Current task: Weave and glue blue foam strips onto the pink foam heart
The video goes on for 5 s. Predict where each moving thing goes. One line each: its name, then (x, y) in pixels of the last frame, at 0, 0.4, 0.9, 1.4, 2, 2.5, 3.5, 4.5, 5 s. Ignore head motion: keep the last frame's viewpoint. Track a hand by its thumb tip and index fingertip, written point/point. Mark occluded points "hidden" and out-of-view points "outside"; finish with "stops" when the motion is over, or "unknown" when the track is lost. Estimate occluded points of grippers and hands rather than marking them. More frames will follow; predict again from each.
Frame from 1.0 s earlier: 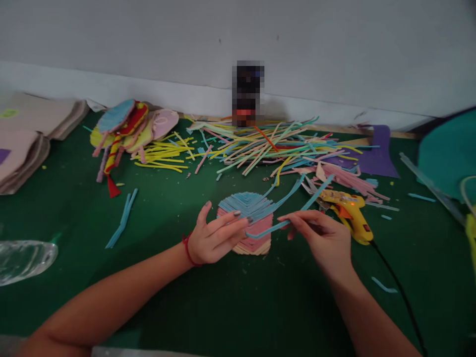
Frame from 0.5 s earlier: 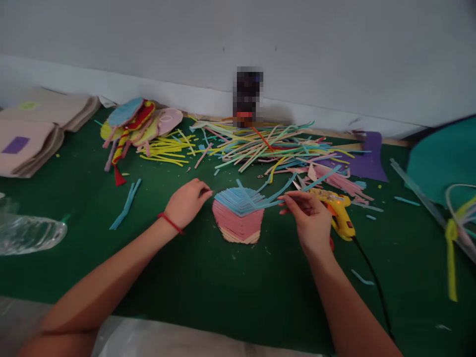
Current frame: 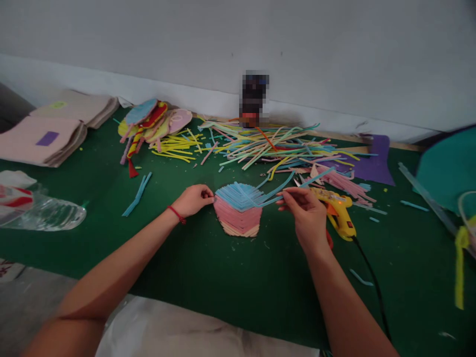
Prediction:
light blue strip: (281, 198) (265, 204) (235, 190) (235, 192) stops
left hand: (214, 199)/(212, 199) (200, 194)/(198, 194) (204, 206)/(206, 189) (221, 237)/(216, 206) (218, 230)/(211, 203) (217, 225)/(210, 201) (218, 226)/(218, 203) stops
right hand: (283, 194)/(285, 191) (268, 199)/(271, 196) (236, 183)/(241, 182) (232, 186)/(236, 185) (237, 189)/(239, 187) (239, 191)/(239, 188) stops

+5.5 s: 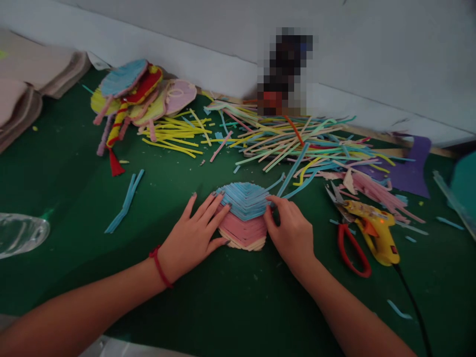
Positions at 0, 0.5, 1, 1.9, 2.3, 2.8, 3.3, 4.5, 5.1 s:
left hand: (229, 237)/(231, 207) (237, 257)/(245, 223) (237, 256)/(244, 223) unknown
right hand: (271, 208)/(266, 200) (272, 208)/(270, 203) (270, 208)/(275, 211) (276, 206)/(278, 209) (280, 227)/(278, 202) (275, 230)/(270, 208) (266, 236)/(271, 206) (260, 242)/(259, 215) (259, 242)/(259, 215)

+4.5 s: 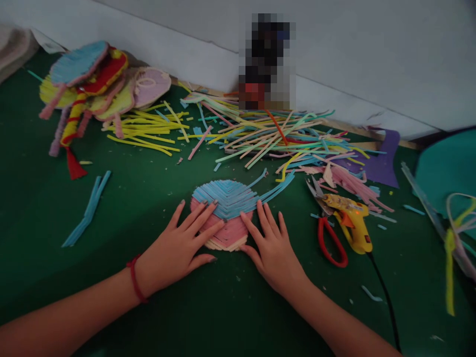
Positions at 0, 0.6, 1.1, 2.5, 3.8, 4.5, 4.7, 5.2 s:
right hand: (242, 243)/(240, 215) (241, 243)/(240, 215) (242, 242)/(235, 218) (248, 215)/(248, 221) (192, 243)/(199, 251) (189, 237)/(188, 235) (190, 233)/(186, 222) unknown

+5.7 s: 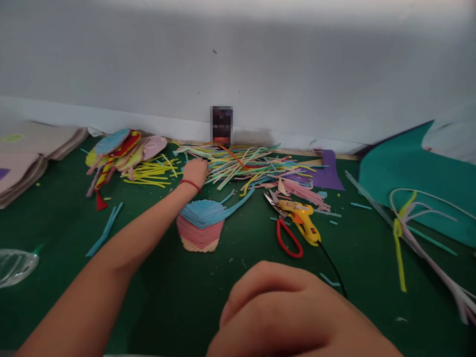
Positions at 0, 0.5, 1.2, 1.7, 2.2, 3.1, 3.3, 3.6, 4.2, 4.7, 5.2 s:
light blue strip with hooked end: hidden hidden (205, 166) (261, 209) (269, 221) (276, 220) (279, 219) (258, 226) (250, 235) (235, 229) (230, 227)
left hand: (209, 169)/(208, 166) (212, 167)/(209, 168) (176, 171)/(178, 184) (142, 197)/(157, 212) (164, 204)/(167, 212) (156, 207)/(171, 192) (166, 212)/(176, 198) (177, 215)/(184, 209) (185, 215)/(191, 202) (204, 235)/(211, 215) (204, 236)/(211, 216)

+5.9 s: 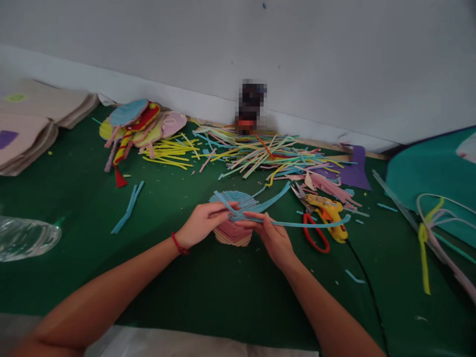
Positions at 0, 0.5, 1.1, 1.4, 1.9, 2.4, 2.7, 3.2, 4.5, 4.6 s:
light blue strip with hooked end: (269, 222) (263, 217) (257, 221) (257, 236) (268, 219) (259, 221) (250, 225) (249, 226) stops
left hand: (230, 215)/(237, 210) (233, 220)/(237, 217) (231, 220)/(236, 217) (238, 233)/(240, 230) (177, 166)/(181, 172) (233, 226)/(242, 209) (248, 260)/(242, 223) (242, 260)/(233, 224) (234, 231)/(234, 234) (235, 233)/(233, 238)
right hand: (265, 214)/(243, 213) (260, 215)/(248, 229) (254, 231)/(254, 220) (248, 230)/(243, 230) (265, 218)/(261, 217) (255, 219)/(250, 217) (244, 224)/(237, 224) (243, 226)/(235, 221) (246, 231)/(237, 229) (245, 234)/(237, 233)

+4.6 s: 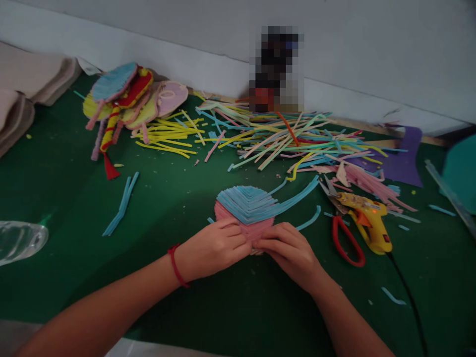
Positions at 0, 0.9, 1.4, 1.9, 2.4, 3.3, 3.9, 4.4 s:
light blue strip with hooked end: (264, 238) (268, 226) (269, 225) (270, 228) (270, 228) (273, 231) stops
left hand: (251, 247)/(247, 249) (256, 247)/(254, 222) (253, 246)/(251, 221) (249, 250)/(238, 213) (242, 250)/(229, 213) unknown
right hand: (263, 246)/(252, 245) (260, 230)/(251, 227) (258, 230)/(251, 228) (258, 228)/(254, 228) (257, 229)/(253, 228) (256, 233)/(249, 232) stops

